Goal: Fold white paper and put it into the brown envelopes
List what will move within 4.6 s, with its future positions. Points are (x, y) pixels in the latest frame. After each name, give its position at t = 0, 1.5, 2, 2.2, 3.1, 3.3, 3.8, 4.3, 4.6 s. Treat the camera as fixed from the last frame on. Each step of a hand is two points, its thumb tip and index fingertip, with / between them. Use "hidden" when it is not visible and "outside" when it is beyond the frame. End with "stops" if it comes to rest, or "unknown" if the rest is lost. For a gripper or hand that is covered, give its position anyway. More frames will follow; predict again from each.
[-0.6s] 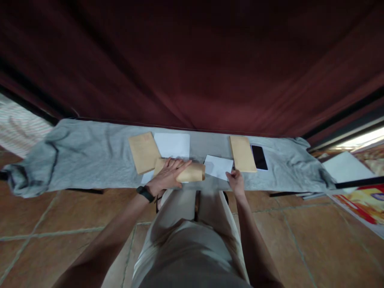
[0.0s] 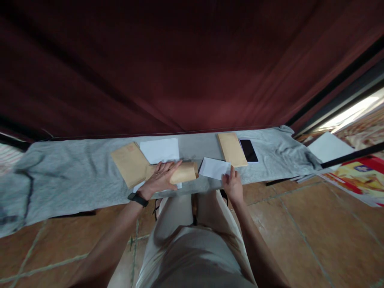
brown envelope: (172, 174) (150, 172) stops
left hand: (176, 187)/(180, 163) (192, 184)/(191, 166) (200, 173)/(200, 170) (196, 177)/(196, 174) (204, 176)/(200, 164) (205, 178)/(201, 166) (204, 183)/(198, 172) (198, 169)/(198, 166) (205, 168)/(203, 170)
right hand: (224, 176)/(227, 168) (223, 179)/(223, 170) (223, 175)/(223, 168) (221, 175)/(220, 167) (211, 173)/(213, 163) (213, 176)/(215, 165) (216, 182)/(220, 170) (216, 181)/(219, 170) (213, 182)/(214, 168)

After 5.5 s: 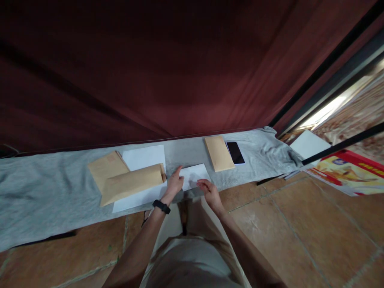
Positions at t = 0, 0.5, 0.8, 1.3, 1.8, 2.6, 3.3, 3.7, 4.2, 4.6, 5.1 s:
folded white paper: (194, 176) (191, 176) (193, 173) (193, 176) (194, 176) (193, 174) (192, 168) (190, 177) stops
left hand: (181, 178)/(183, 166) (183, 177)/(184, 168) (197, 182)/(194, 171) (191, 188)/(186, 175) (197, 190)/(193, 178) (199, 188)/(197, 178) (188, 169)/(190, 172) (190, 180)/(185, 183) (193, 182)/(194, 176) (192, 181)/(191, 171) (189, 182)/(183, 171)
right hand: (200, 184)/(196, 182) (196, 181)/(195, 172) (198, 181)/(197, 171) (201, 184)/(205, 172) (207, 186)/(208, 177) (209, 177)/(209, 179) (207, 168)/(206, 161) (204, 179)/(205, 172) (207, 177)/(202, 172) (196, 177)/(194, 171) (195, 183)/(199, 171)

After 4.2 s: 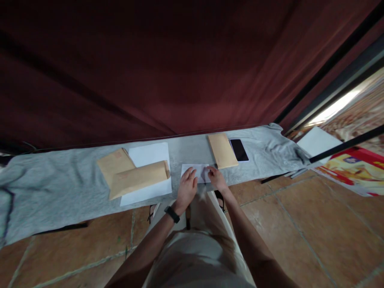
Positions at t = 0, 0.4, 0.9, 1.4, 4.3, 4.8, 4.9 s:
brown envelope: (140, 178) (140, 178) (140, 178) (140, 178) (182, 207) (184, 209) (185, 210)
left hand: (197, 179)/(197, 172) (195, 178)/(194, 168) (192, 179)/(186, 168) (189, 190)/(184, 174) (181, 206)/(204, 205) (187, 214)/(209, 212) (187, 217)/(208, 212)
right hand: (210, 173)/(205, 169) (200, 174)/(197, 168) (198, 179)/(202, 168) (200, 180)/(204, 169) unknown

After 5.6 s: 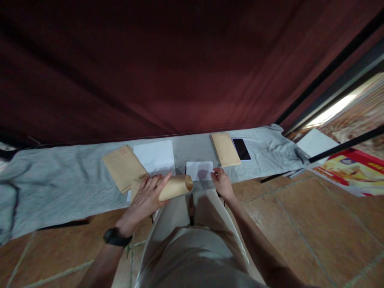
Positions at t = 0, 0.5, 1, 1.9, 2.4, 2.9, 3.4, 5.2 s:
folded white paper: (200, 170) (199, 171) (205, 169) (204, 185) (207, 184) (202, 186) (198, 188) hidden
brown envelope: (162, 189) (155, 190) (156, 190) (161, 191) (165, 190) (169, 192) (171, 190) (185, 180)
left hand: (165, 197)/(170, 175) (162, 197)/(156, 177) (161, 199)/(156, 176) (165, 200)/(167, 177) (167, 202)/(170, 178) (172, 206)/(174, 178) (175, 200)/(177, 177) (186, 191)/(191, 171)
right hand: (211, 174)/(211, 172) (208, 174)/(213, 171) (215, 173)/(213, 171) (217, 181)/(216, 184) (220, 182)/(219, 186) (214, 183)/(212, 186) (207, 184)/(205, 193) (207, 182)/(207, 187)

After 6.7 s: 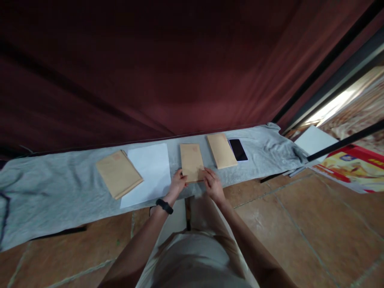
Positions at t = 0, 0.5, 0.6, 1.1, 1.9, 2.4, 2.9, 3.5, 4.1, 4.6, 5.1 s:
brown envelope: (192, 162) (191, 161) (191, 161) (191, 164) (191, 162) (191, 163) (192, 165) (192, 162) (194, 159) (203, 151) (195, 163)
left hand: (188, 177)/(186, 171) (195, 179)/(197, 172) (201, 179)/(201, 171) (197, 162)/(194, 152) (192, 187)/(194, 182) (190, 181)/(192, 179) (194, 194)/(197, 182) (188, 184)/(189, 178) (190, 174)/(190, 170) (197, 170)/(194, 170) (194, 178)/(190, 181)
right hand: (205, 180)/(201, 173) (200, 186)/(195, 178) (199, 186)/(195, 179) (199, 186)/(194, 177) (201, 185)/(197, 180) (203, 179)/(200, 178) (194, 191)/(191, 180) (200, 188)/(198, 179) (196, 183)/(196, 179) (207, 168)/(204, 175) (204, 180)/(199, 184)

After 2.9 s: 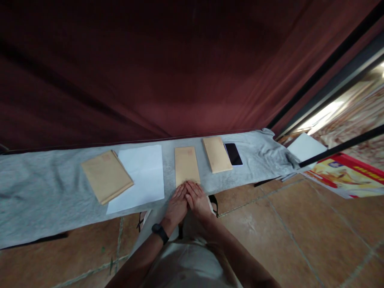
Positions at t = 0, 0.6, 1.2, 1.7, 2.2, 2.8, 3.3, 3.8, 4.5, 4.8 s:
brown envelope: (187, 168) (187, 165) (189, 163) (198, 155) (190, 167) stops
left hand: (187, 199)/(191, 187) (182, 188)/(183, 182) (184, 178)/(184, 173) (191, 174)/(188, 174) (188, 182)/(184, 185) (196, 182)/(198, 177) (199, 161)/(195, 152) (196, 156)/(195, 149) (188, 202)/(186, 188) (186, 198)/(186, 188)
right hand: (188, 196)/(185, 184) (194, 193)/(192, 183) (190, 187)/(190, 183) (202, 173)/(199, 180) (198, 184)/(193, 189) (192, 198)/(189, 187) (193, 197)/(189, 185) (194, 198)/(189, 185) (196, 196)/(193, 184) (200, 194)/(198, 185)

